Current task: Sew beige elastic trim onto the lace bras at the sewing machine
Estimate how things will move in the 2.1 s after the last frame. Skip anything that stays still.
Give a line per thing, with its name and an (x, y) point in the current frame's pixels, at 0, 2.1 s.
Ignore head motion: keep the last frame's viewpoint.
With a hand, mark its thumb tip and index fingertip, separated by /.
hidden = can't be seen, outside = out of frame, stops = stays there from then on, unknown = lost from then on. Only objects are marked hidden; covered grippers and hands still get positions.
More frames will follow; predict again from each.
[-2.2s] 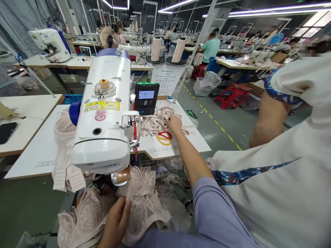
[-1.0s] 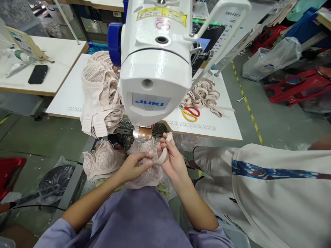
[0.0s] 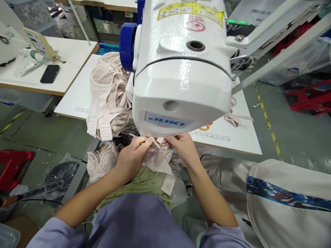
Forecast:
beige lace bra: (158, 160) (149, 162)

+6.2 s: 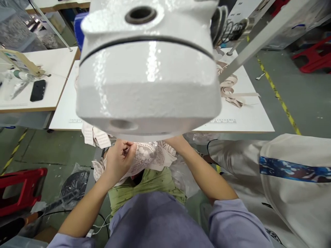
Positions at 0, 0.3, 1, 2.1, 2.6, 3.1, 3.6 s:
beige lace bra: (147, 156) (149, 157) (149, 157) (158, 181) (158, 184) (157, 180) (158, 174)
beige elastic strap: hidden hidden hidden (158, 163) (151, 160) (144, 164) (144, 161)
left hand: (133, 144)/(131, 150) (137, 145)/(133, 151) (137, 144)/(133, 146) (157, 176)/(152, 183) (151, 172)/(143, 180) (147, 172)/(142, 180) (149, 168)/(138, 176)

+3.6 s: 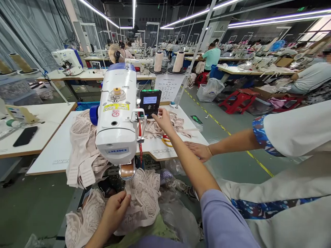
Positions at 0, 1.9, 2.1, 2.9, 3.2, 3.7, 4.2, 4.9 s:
beige lace bra: (140, 200) (140, 198) (139, 198) (138, 201) (137, 198) (139, 195) (141, 191) (140, 200)
beige elastic strap: (128, 189) (122, 194) (124, 196) (134, 200) (133, 197) (133, 196) (133, 196) (129, 196)
red and yellow scissors: (165, 140) (164, 158) (152, 211) (152, 186) (147, 215) (143, 211) (144, 210) (158, 179)
left hand: (132, 194)/(123, 206) (128, 198)/(122, 208) (129, 197)/(125, 210) (133, 203)/(134, 212) (132, 198)/(134, 203) (133, 199)/(134, 201) (132, 202)/(133, 203) (129, 197)/(126, 198)
right hand: (153, 115)/(158, 111) (165, 162)/(167, 159) (158, 206)/(154, 205) (152, 190)/(157, 188) (148, 230)/(148, 201) (144, 227)/(142, 199) (141, 218)/(140, 199) (161, 184)/(164, 172)

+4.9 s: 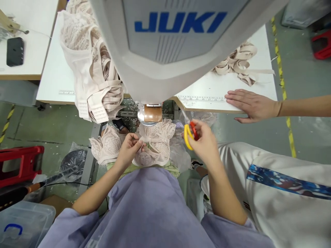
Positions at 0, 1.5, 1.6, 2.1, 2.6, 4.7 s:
beige lace bra: (155, 145) (141, 145) (141, 145) (146, 140) (146, 140) (145, 147)
beige elastic strap: (143, 139) (125, 141) (126, 140) (134, 141) (135, 142) (131, 144)
red and yellow scissors: (189, 130) (196, 92) stops
thread snips on a red cord: hidden (189, 153) (187, 150) (143, 149) (144, 149) hidden
left hand: (143, 140)/(139, 140) (124, 140)/(117, 147) (125, 139)/(121, 147) (132, 146)/(134, 149) (133, 147)/(134, 150) (131, 145)/(126, 151)
right hand: (184, 133)/(190, 121) (179, 142)/(176, 140) (185, 143)/(179, 141) (142, 151)/(140, 149) (140, 151)/(138, 149) unknown

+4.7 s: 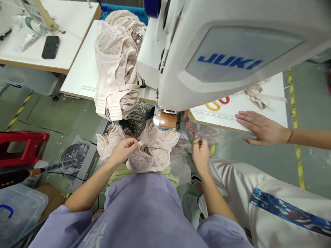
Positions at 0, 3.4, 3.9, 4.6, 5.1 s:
beige lace bra: (154, 148) (164, 134) (166, 133) (169, 137) (173, 156)
beige elastic strap: (141, 143) hidden hidden (177, 118) (179, 131)
left hand: (141, 144)/(136, 149) (151, 122)/(155, 121) (153, 122)/(154, 127) (159, 131)/(153, 133) (177, 146)/(171, 152)

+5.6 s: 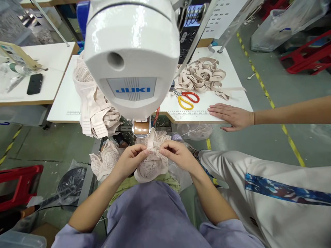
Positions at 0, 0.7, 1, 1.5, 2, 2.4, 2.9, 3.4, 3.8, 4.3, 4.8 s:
beige lace bra: (152, 158) (145, 159) (147, 158) (146, 158) (146, 159) (146, 158) (147, 159) (147, 159) (148, 156) (151, 147) (144, 158)
beige elastic strap: (151, 140) (143, 145) (148, 146) (147, 145) (148, 146) (150, 144) (150, 144) (150, 143) (155, 142) (165, 161) (177, 156)
left hand: (150, 151)/(149, 156) (142, 147)/(143, 153) (145, 148)/(144, 156) (146, 148)/(144, 156) (146, 150)/(148, 153) (146, 152)/(151, 151) (147, 152)/(152, 152) (148, 152)/(152, 152) (150, 152)/(150, 152) (147, 150)/(145, 155) (141, 177)/(134, 182)

